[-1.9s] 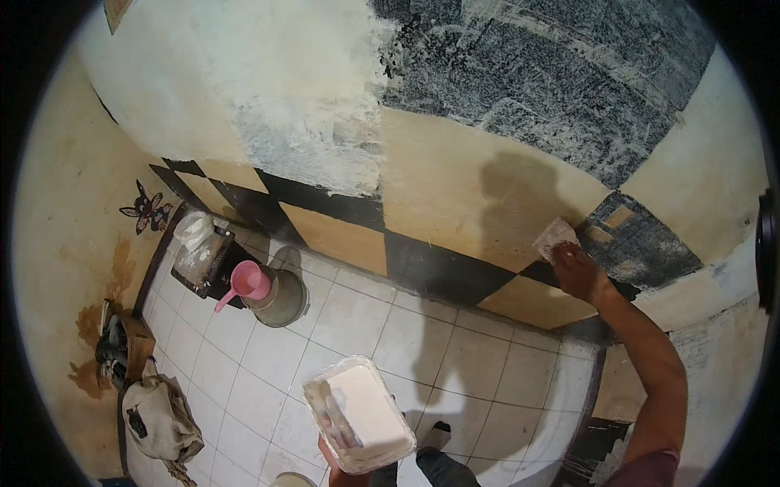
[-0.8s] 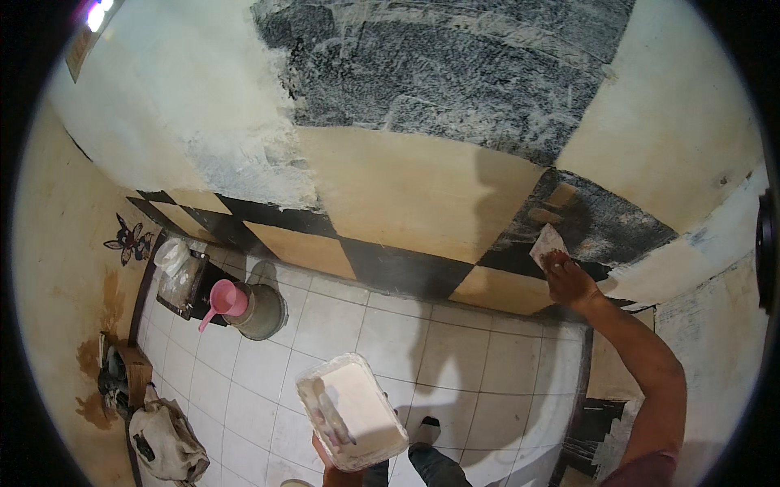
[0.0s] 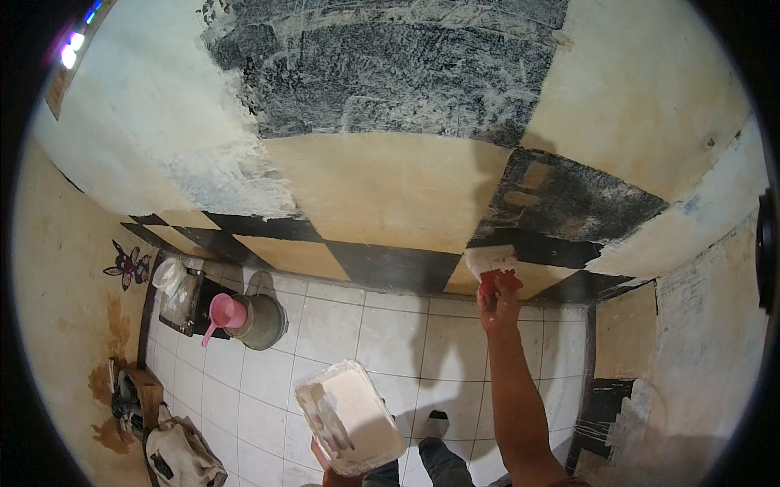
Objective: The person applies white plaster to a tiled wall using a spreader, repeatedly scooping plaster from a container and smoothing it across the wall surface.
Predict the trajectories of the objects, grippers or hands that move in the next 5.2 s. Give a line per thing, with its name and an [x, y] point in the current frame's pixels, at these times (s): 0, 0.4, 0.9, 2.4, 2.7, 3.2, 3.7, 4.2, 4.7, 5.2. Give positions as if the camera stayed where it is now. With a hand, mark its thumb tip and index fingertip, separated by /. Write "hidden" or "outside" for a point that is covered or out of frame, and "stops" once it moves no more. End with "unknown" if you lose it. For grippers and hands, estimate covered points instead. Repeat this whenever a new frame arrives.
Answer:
rectangular plaster tub: [349, 418] [356, 418] [391, 418] [432, 400] [434, 399] [426, 401] [431, 401] [418, 407] [410, 411] [385, 420]
red plastic spreader: [494, 267] [516, 229] [511, 260] [577, 236] [577, 261] [592, 246] [587, 269] [549, 260] [504, 254] [503, 243]
left hand: [336, 427]/[350, 395] [375, 431]/[358, 403] [383, 442]/[395, 398] [387, 400]/[419, 377] [392, 397]/[423, 377] [387, 399]/[419, 381] [388, 398]/[417, 379] [368, 410]/[399, 387] [366, 412]/[389, 391] [337, 429]/[366, 405]
right hand: [496, 281]/[502, 273] [519, 238]/[524, 230] [517, 256]/[513, 255] [574, 245]/[573, 243] [578, 256]/[576, 257] [600, 246]/[596, 246] [592, 261]/[589, 258] [555, 254]/[549, 253] [509, 249]/[510, 245] [491, 267]/[492, 247]

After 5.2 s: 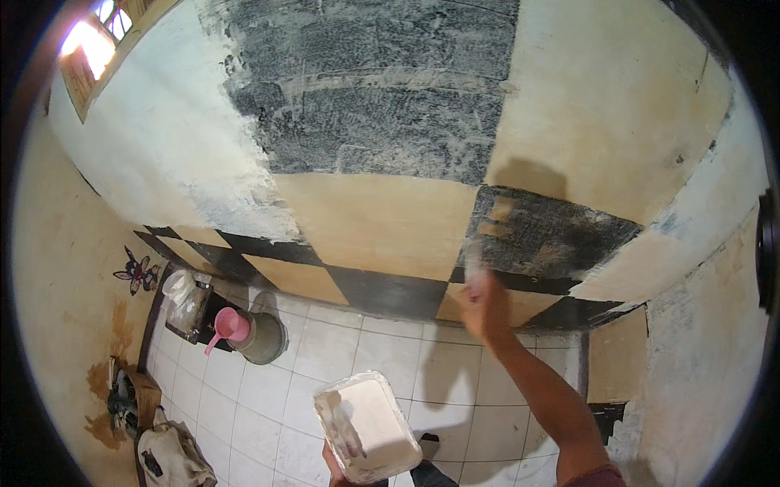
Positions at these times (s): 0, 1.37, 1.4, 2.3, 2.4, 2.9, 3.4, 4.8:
rectangular plaster tub: [368, 427] [348, 417] [347, 417] [335, 430] [339, 429] [318, 420] [300, 405] [342, 415]
red plastic spreader: [474, 268] [373, 206] [367, 205] [386, 235] [476, 251] [325, 189] [393, 312] [332, 419]
left hand: [323, 432]/[351, 413] [374, 430]/[350, 399] [369, 432]/[344, 401] [305, 432]/[328, 415] [304, 432]/[328, 414] [282, 426]/[302, 404] [266, 409]/[284, 386] [286, 404]/[327, 366]
right hand: [464, 290]/[464, 272] [381, 225]/[390, 215] [357, 228]/[365, 216] [366, 259]/[374, 255] [457, 265]/[463, 267] [302, 197]/[312, 189] [405, 324]/[414, 304] [326, 390]/[344, 377]

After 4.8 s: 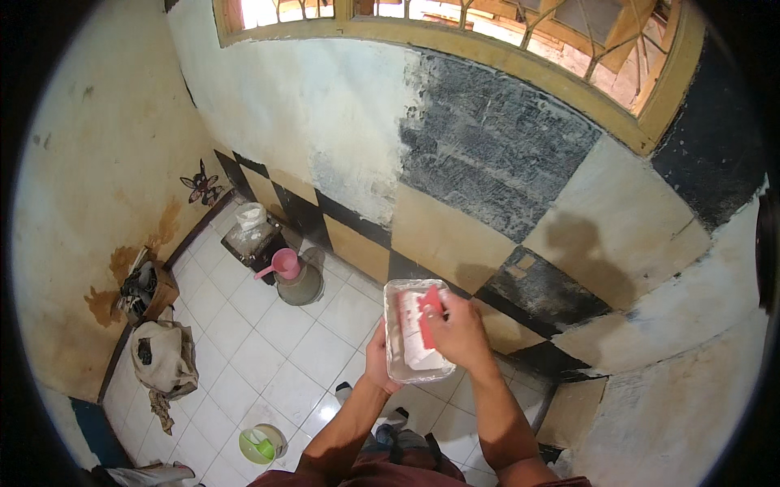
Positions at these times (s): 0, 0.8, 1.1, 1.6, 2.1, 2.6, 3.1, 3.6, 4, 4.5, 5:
rectangular plaster tub: [414, 331] [444, 322] [448, 319] [437, 313] [428, 289] [482, 310] [469, 310] [465, 303] [461, 305] [465, 305] [394, 300]
red plastic spreader: [423, 324] [450, 317] [480, 307] [476, 301] [486, 273] [626, 257] [639, 212] [632, 220] [636, 237] [681, 275] [534, 131]
left hand: [387, 317]/[416, 304] [416, 309]/[448, 299] [416, 303]/[455, 295] [412, 298]/[447, 287] [404, 268]/[442, 269] [459, 291]/[493, 288] [444, 298]/[478, 291] [438, 288]/[476, 282] [436, 292]/[473, 284] [440, 291]/[476, 283] [362, 293]/[397, 280]
right hand: [430, 308]/[435, 306] [459, 299]/[460, 300] [500, 290]/[495, 290] [502, 292]/[493, 286] [502, 294]/[495, 285] [625, 268]/[624, 268] [624, 229]/[633, 208] [623, 237]/[631, 211] [628, 249]/[633, 232] [672, 279]/[673, 285] [505, 141]/[518, 122]

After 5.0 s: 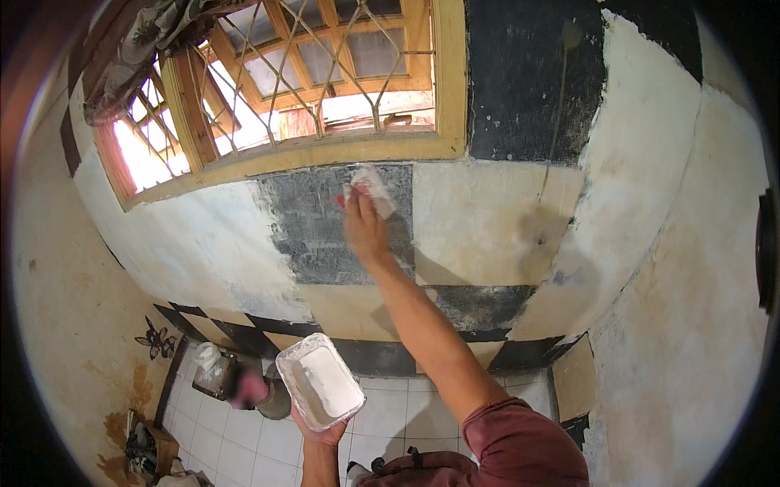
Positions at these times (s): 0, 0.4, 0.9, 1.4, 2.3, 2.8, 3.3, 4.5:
rectangular plaster tub: [321, 381] [341, 378] [344, 374] [343, 369] [380, 363] [361, 368] [338, 373] [351, 365]
red plastic spreader: [368, 192] [536, 216] [483, 212] [437, 213] [514, 235] [571, 216] [374, 231] [506, 217]
left hand: [293, 386]/[315, 365] [315, 381]/[338, 361] [319, 375]/[342, 353] [318, 369]/[341, 348] [356, 365]/[383, 346] [334, 367]/[358, 348] [311, 373]/[332, 352] [324, 366]/[344, 346]
right hand: [349, 215]/[352, 193] [524, 218]/[532, 203] [478, 208]/[485, 207] [434, 229]/[442, 211] [510, 253]/[502, 244] [560, 216]/[561, 215] [368, 246]/[369, 236] [500, 239]/[498, 231]

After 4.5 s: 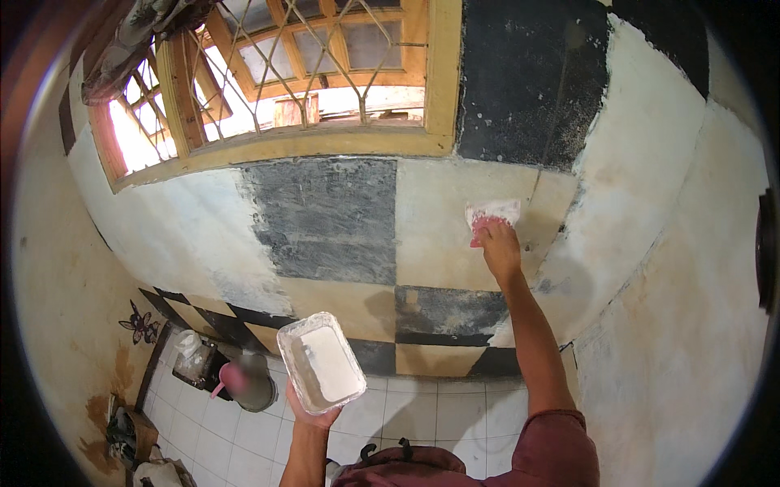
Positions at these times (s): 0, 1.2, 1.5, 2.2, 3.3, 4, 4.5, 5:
rectangular plaster tub: [322, 363] [299, 374] [296, 374] [270, 380] [306, 373] [290, 378] [307, 374] [319, 374]
red plastic spreader: [491, 222] [373, 208] [494, 232] [304, 208] [545, 234] [485, 252] [462, 277] [478, 288]
left hand: [295, 362]/[317, 343] [273, 372]/[296, 352] [270, 374]/[293, 355] [247, 381]/[264, 359] [280, 371]/[303, 351] [264, 380]/[285, 360] [280, 375]/[304, 355] [289, 368]/[314, 347]
right hand: [484, 244]/[482, 235] [355, 228]/[356, 219] [488, 227]/[492, 224] [286, 230]/[289, 219] [522, 235]/[524, 229] [466, 248]/[471, 244] [448, 293]/[449, 287] [471, 302]/[471, 292]

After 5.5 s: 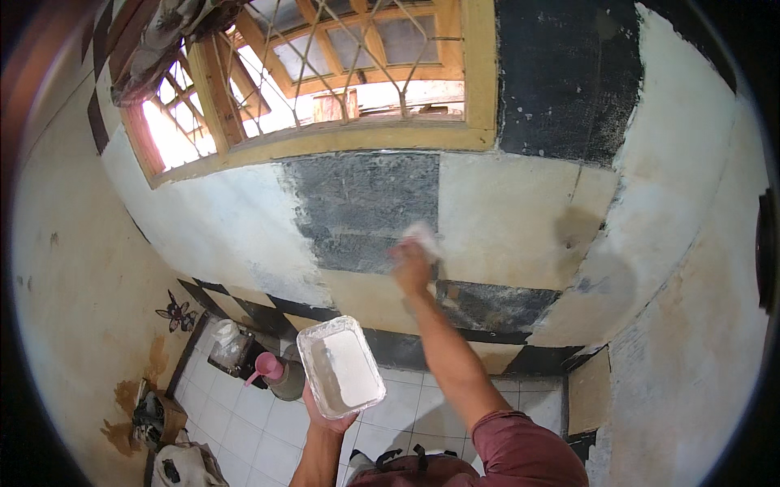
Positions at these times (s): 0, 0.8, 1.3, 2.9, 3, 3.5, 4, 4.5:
rectangular plaster tub: [341, 368] [345, 366] [340, 370] [337, 367] [338, 366] [352, 357] [329, 364] [307, 363]
red plastic spreader: [416, 242] [355, 357] [338, 369] [355, 348] [356, 347] [397, 313] [420, 200] [405, 187]
left hand: [312, 365]/[338, 345] [316, 365]/[338, 347] [312, 367]/[336, 349] [307, 366]/[332, 348] [307, 366]/[332, 349] [324, 356]/[349, 338] [303, 362]/[324, 342] [283, 363]/[303, 344]
right hand: [399, 255]/[395, 251] [363, 339]/[361, 332] [341, 356]/[346, 351] [372, 335]/[372, 329] [374, 335]/[373, 330] [409, 321]/[410, 312] [414, 220]/[417, 218] [393, 222]/[396, 204]

